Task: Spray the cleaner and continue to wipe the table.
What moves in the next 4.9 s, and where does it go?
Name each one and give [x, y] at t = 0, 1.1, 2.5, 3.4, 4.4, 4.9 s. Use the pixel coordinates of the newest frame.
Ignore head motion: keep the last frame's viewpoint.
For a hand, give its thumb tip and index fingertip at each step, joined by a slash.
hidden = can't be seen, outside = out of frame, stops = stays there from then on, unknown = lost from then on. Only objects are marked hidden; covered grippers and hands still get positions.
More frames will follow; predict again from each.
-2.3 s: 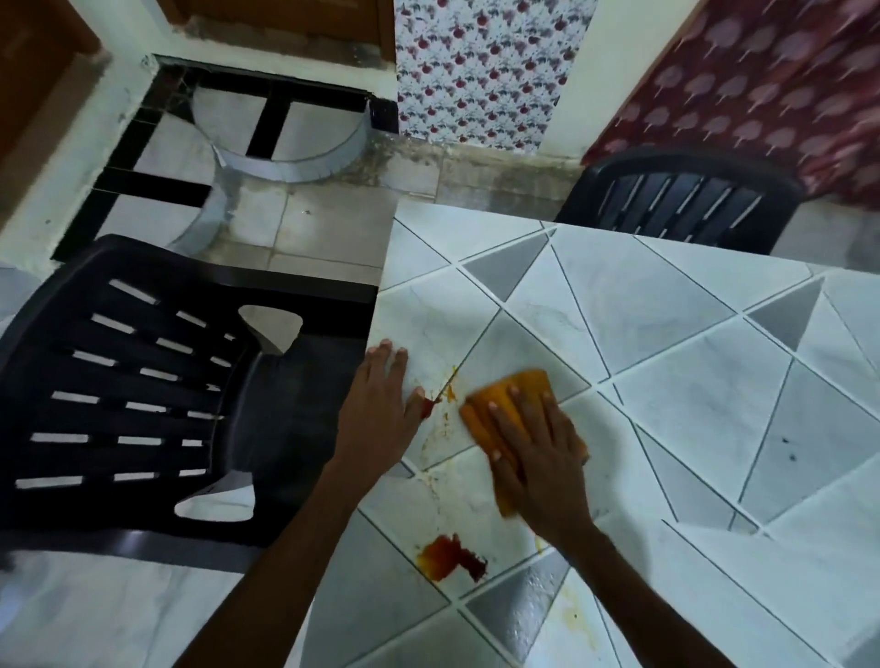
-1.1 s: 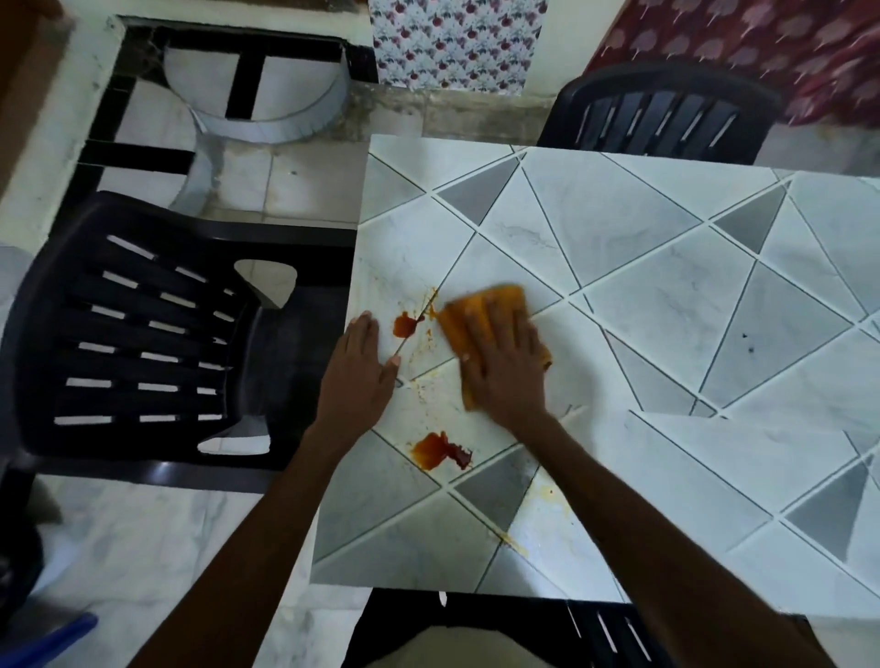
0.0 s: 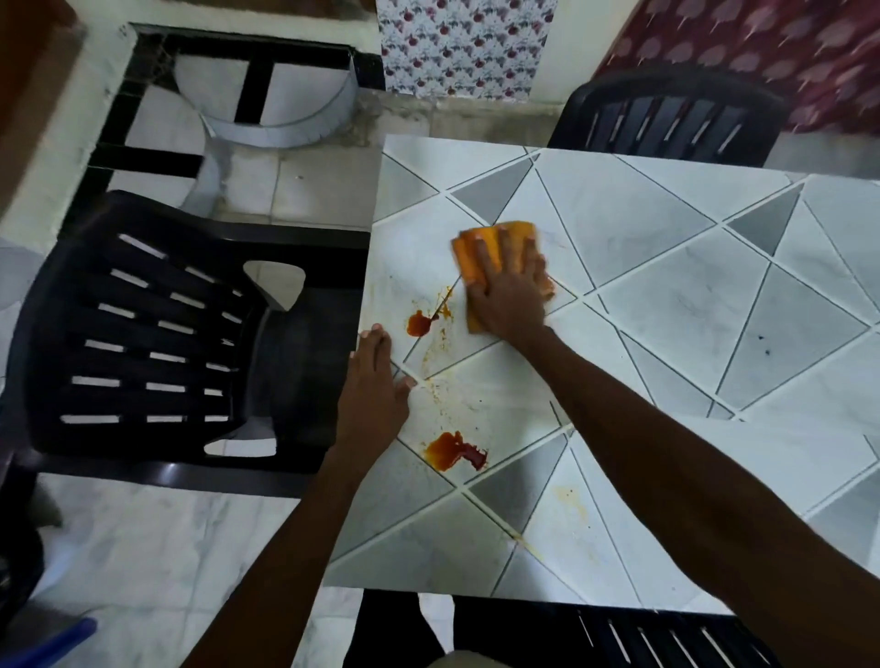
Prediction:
orange cloth: [500, 269] [424, 264] [455, 301] [559, 409] [501, 467] [650, 389]
left hand: [409, 375]/[379, 331] [389, 416]/[354, 371] [382, 429]/[381, 369] [390, 426]/[388, 370] [410, 411]/[428, 369] [524, 427]/[516, 365]
right hand: [471, 279]/[484, 240] [400, 277]/[403, 243] [428, 318]/[438, 278] [545, 428]/[544, 386] [477, 480]/[485, 434] [624, 399]/[640, 363]

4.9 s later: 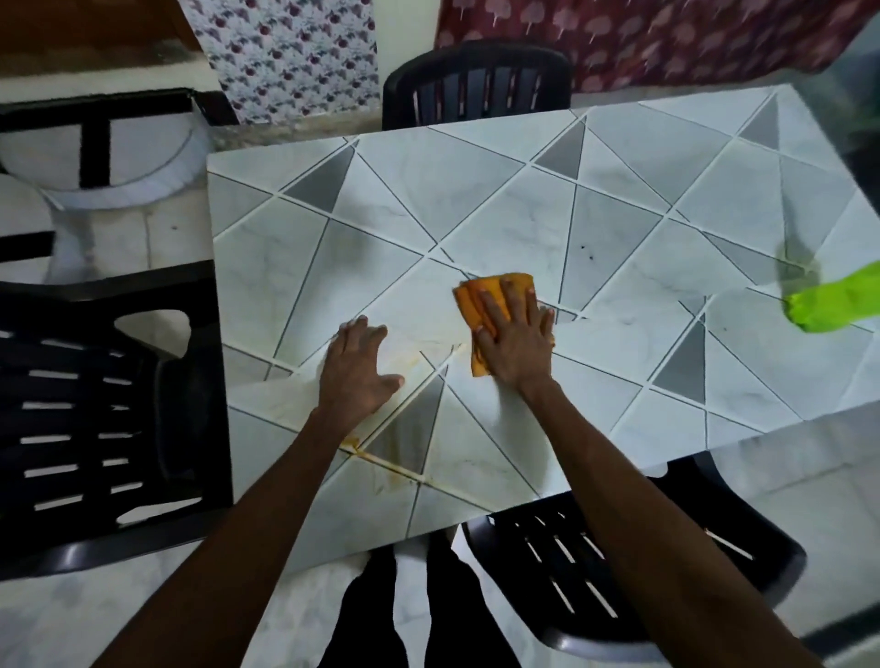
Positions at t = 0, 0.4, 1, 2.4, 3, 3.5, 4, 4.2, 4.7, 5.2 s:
orange cloth: [500, 314] [470, 362] [558, 304] [499, 465] [622, 414] [544, 407] [451, 450] [479, 381] [454, 403] [339, 420]
left hand: [401, 380]/[381, 328] [407, 371]/[408, 311] [474, 369]/[461, 300] [427, 404]/[416, 358] [426, 407]/[416, 362] [348, 428]/[331, 398] [304, 468]/[266, 425] [296, 467]/[266, 426] [279, 473]/[263, 427] [261, 470]/[258, 431]
right hand: [481, 328]/[488, 295] [450, 383]/[444, 347] [537, 320]/[542, 286] [487, 523]/[473, 463] [598, 423]/[604, 388] [523, 419]/[526, 385] [438, 486]/[430, 442] [452, 392]/[464, 352] [438, 422]/[436, 386] [334, 439]/[315, 407]

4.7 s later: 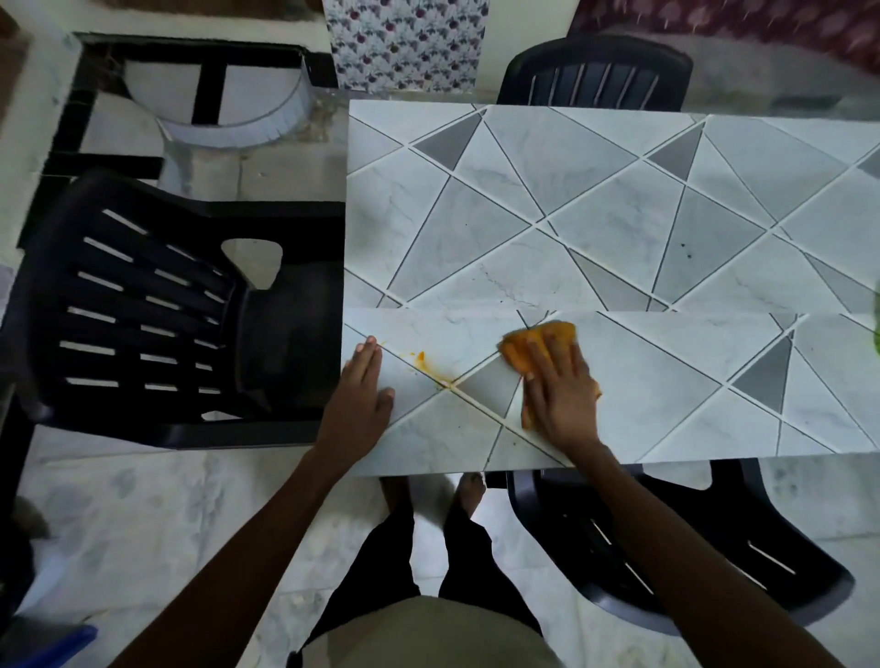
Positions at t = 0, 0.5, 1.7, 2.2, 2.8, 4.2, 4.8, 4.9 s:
orange cloth: [546, 361] [442, 353] [521, 379] [519, 369] [444, 317] [381, 434] [424, 463] [458, 467]
left hand: [384, 388]/[374, 347] [369, 383]/[368, 350] [476, 351]/[472, 344] [454, 354]/[448, 340] [399, 434]/[346, 377] [340, 481]/[326, 443] [327, 430]/[318, 410] [365, 427]/[357, 398]
right hand: [529, 375]/[530, 344] [435, 370]/[423, 338] [570, 323]/[517, 347] [525, 360]/[535, 325] [398, 336]/[407, 285] [359, 467]/[357, 414] [417, 488]/[386, 455] [454, 486]/[428, 449]

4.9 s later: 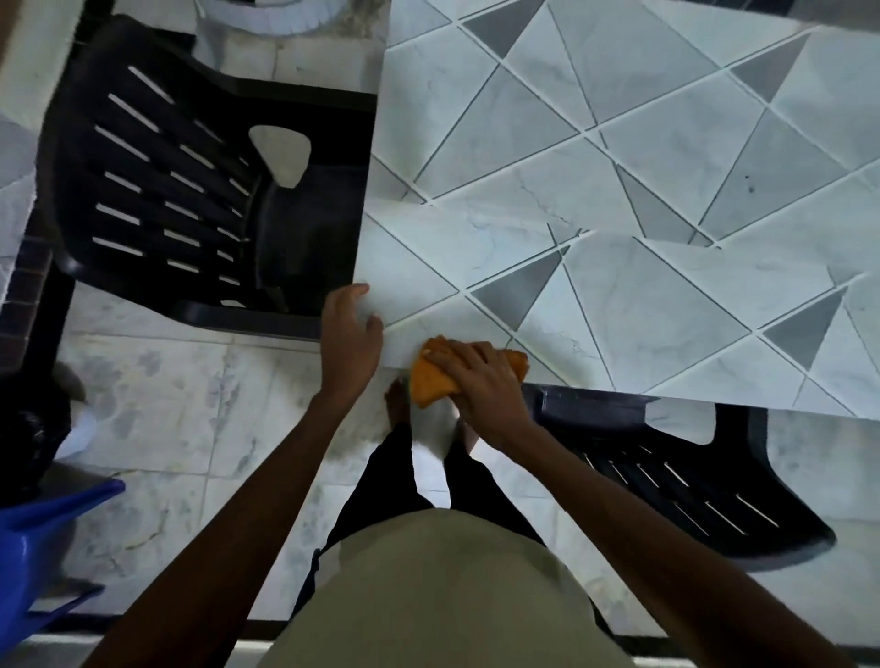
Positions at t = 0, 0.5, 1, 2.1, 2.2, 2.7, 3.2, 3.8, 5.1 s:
orange cloth: [459, 369] [672, 349] [541, 356] [533, 259] [446, 274] [510, 306] [546, 376] [396, 370] [717, 342]
left hand: [372, 317]/[367, 288] [435, 328]/[435, 290] [404, 326]/[414, 289] [370, 297]/[382, 264] [358, 291]/[370, 255] [374, 291]/[392, 261] [401, 305]/[407, 269] [384, 285]/[403, 263] [482, 316]/[465, 278]
right hand: [453, 387]/[432, 347] [638, 332]/[663, 314] [527, 382]/[512, 340] [508, 244]/[509, 230] [426, 284]/[418, 255] [493, 309]/[486, 279] [531, 402]/[526, 350] [383, 390]/[351, 354] [684, 328]/[710, 297]

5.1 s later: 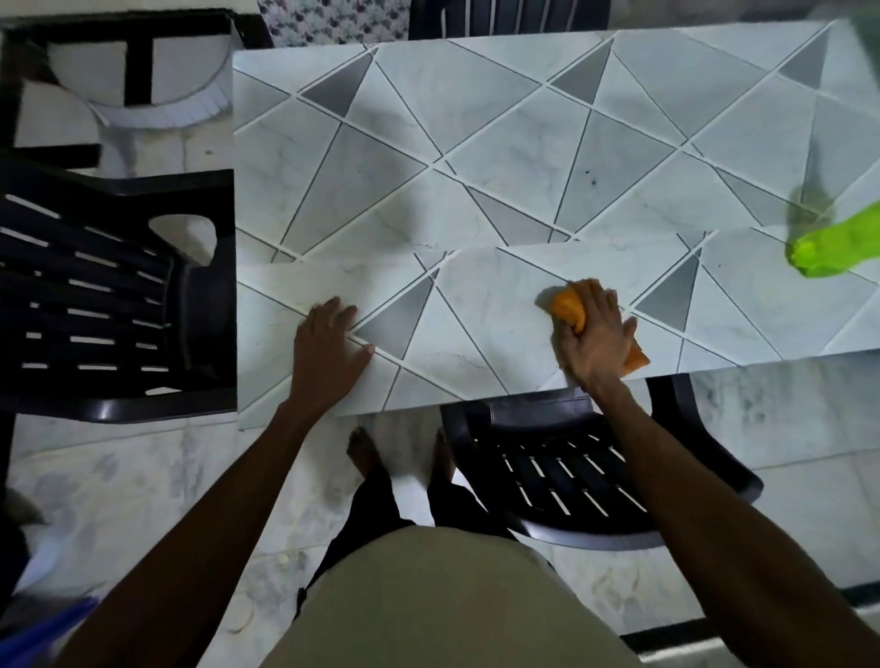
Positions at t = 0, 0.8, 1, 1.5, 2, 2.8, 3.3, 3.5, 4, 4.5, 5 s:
orange cloth: [591, 326] [417, 306] [320, 290] [377, 325] [314, 422] [459, 375] [606, 341] [631, 333] [394, 381] [398, 368] [497, 404]
left hand: [368, 352]/[350, 320] [292, 391]/[264, 358] [255, 398]/[249, 367] [210, 370]/[223, 345] [236, 369]/[239, 347] [383, 348]/[379, 309] [438, 346]/[414, 310] [432, 355]/[409, 325] [316, 390]/[301, 364] [299, 405]/[303, 369] [394, 392]/[388, 371]
right hand: [559, 321]/[576, 287] [396, 317]/[399, 272] [302, 307]/[291, 263] [361, 331]/[350, 289] [313, 449]/[267, 424] [437, 393]/[437, 338] [609, 328]/[611, 301] [624, 310]/[625, 292] [385, 401]/[363, 364] [386, 373]/[372, 334] [491, 375]/[485, 366]

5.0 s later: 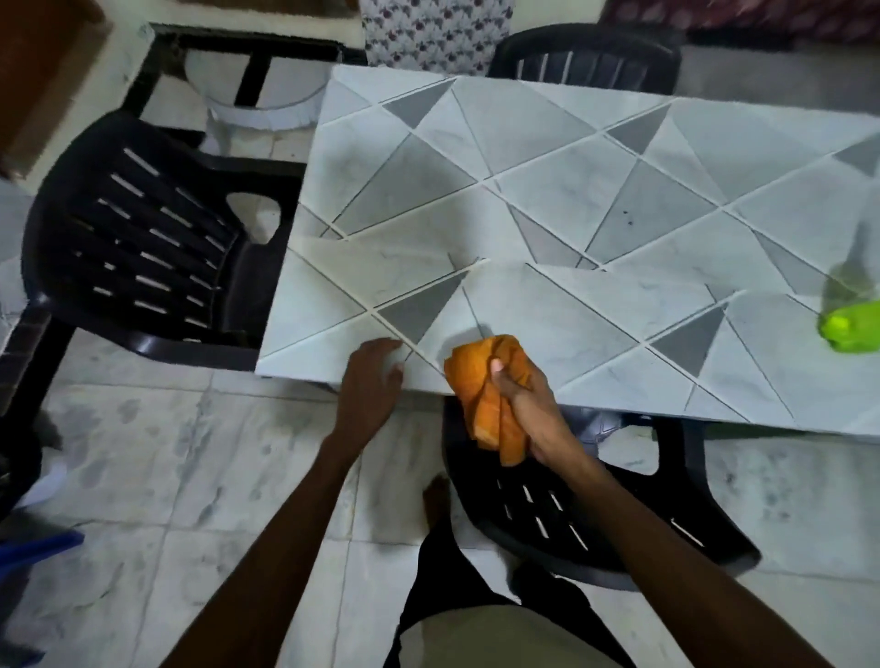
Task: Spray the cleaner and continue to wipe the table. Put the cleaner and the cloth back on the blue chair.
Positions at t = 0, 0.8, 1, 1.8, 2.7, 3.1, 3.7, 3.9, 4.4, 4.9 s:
orange cloth: [491, 393] outside outside outside [609, 609] outside outside outside outside outside
green spray bottle with pink nozzle: [854, 328] [854, 328] [854, 328] [859, 315] outside outside outside outside outside outside
left hand: [398, 366]/[397, 348] outside outside outside outside outside outside outside outside outside
right hand: [490, 363]/[487, 356] outside outside outside [608, 574]/[588, 586] outside outside outside outside outside

